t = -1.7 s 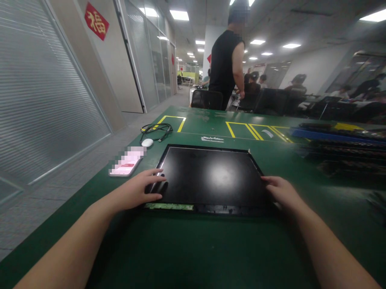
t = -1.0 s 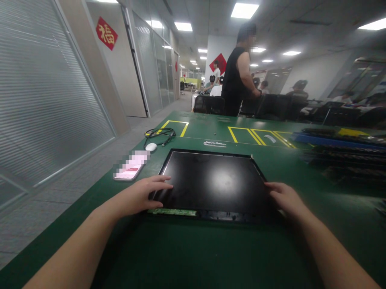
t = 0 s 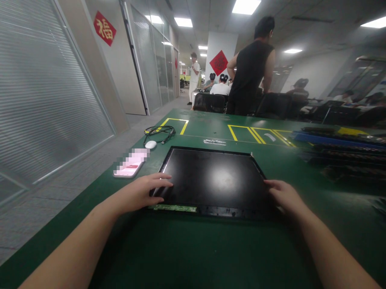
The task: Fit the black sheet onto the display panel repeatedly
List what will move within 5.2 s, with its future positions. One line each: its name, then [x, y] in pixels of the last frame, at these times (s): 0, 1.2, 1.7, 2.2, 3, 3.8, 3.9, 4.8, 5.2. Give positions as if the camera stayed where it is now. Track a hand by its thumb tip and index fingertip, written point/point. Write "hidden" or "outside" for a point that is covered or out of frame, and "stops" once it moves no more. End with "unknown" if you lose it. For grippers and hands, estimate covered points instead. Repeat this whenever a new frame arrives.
left hand: [161, 198]/[174, 187] [156, 185]/[165, 181] [168, 198]/[172, 179] [166, 199]/[177, 185] [166, 196]/[177, 181] [161, 194]/[162, 180] [161, 188]/[163, 182] [154, 185]/[164, 182] [159, 179]/[162, 174]

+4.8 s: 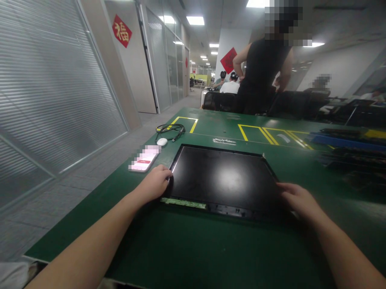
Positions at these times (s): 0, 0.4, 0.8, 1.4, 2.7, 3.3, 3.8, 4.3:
black glossy sheet: [223, 176] [222, 175] [222, 174] [220, 172] [220, 171] [219, 172] [222, 168] [227, 162]
left hand: [165, 180]/[174, 178] [169, 175]/[172, 170] [170, 172]/[175, 171] unknown
right hand: [282, 195]/[274, 185] [282, 194]/[275, 184] [281, 193]/[275, 182] [282, 192]/[274, 183] [280, 191]/[272, 183] [279, 191]/[272, 183] [279, 183]/[276, 179] [287, 179]/[281, 174]

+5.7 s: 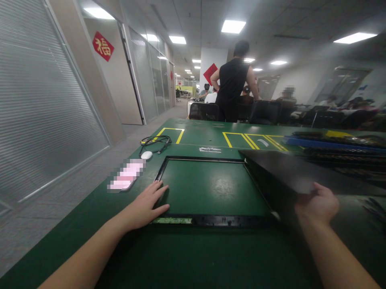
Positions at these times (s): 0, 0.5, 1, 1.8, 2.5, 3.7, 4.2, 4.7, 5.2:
black glossy sheet: hidden [295, 171] [293, 170] [290, 170] [287, 170] hidden [230, 176] [199, 176] [195, 173]
left hand: [169, 206]/[169, 187] [168, 206]/[168, 188] [169, 206]/[168, 188] [168, 206]/[169, 188] [169, 206]/[169, 188] [164, 186]/[165, 178] [159, 179]/[167, 176] [141, 174]/[146, 165] [140, 175]/[147, 163]

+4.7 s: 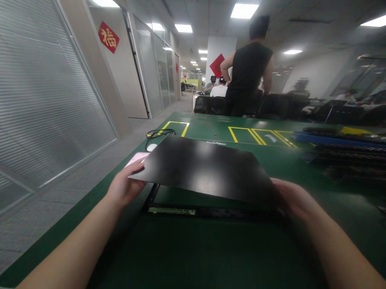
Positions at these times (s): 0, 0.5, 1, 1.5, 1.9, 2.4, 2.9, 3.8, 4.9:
left hand: [147, 165]/[151, 156] [145, 165]/[153, 154] [155, 168]/[160, 159] [157, 169]/[162, 159] [159, 170]/[164, 161] [161, 171]/[165, 162] [161, 171]/[164, 163] [163, 174]/[165, 166] [165, 175]/[165, 162]

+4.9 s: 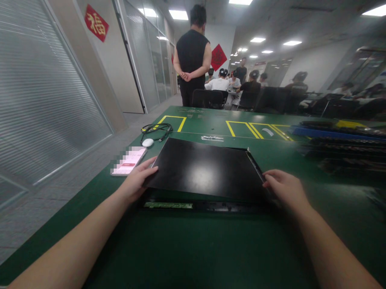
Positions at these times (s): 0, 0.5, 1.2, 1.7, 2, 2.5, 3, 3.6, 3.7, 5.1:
right hand: [266, 176]/[262, 177] [262, 181]/[259, 177] [262, 181]/[258, 178] [262, 181]/[259, 178] [262, 181]/[259, 177] [262, 181]/[258, 177] [262, 181]/[259, 177] [263, 182]/[259, 178] [263, 182]/[259, 178] [265, 185]/[259, 178]

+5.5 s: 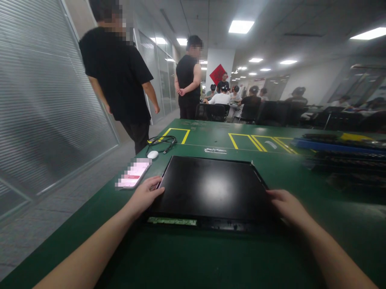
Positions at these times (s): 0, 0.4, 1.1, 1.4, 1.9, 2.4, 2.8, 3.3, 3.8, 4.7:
left hand: [167, 188]/[166, 181] [167, 189]/[166, 183] [165, 190]/[165, 183] [165, 190]/[165, 183] [167, 201]/[170, 184] [159, 213]/[169, 187] [160, 213]/[172, 189] [159, 211]/[173, 194] [161, 210]/[171, 191] [164, 194]/[168, 185]

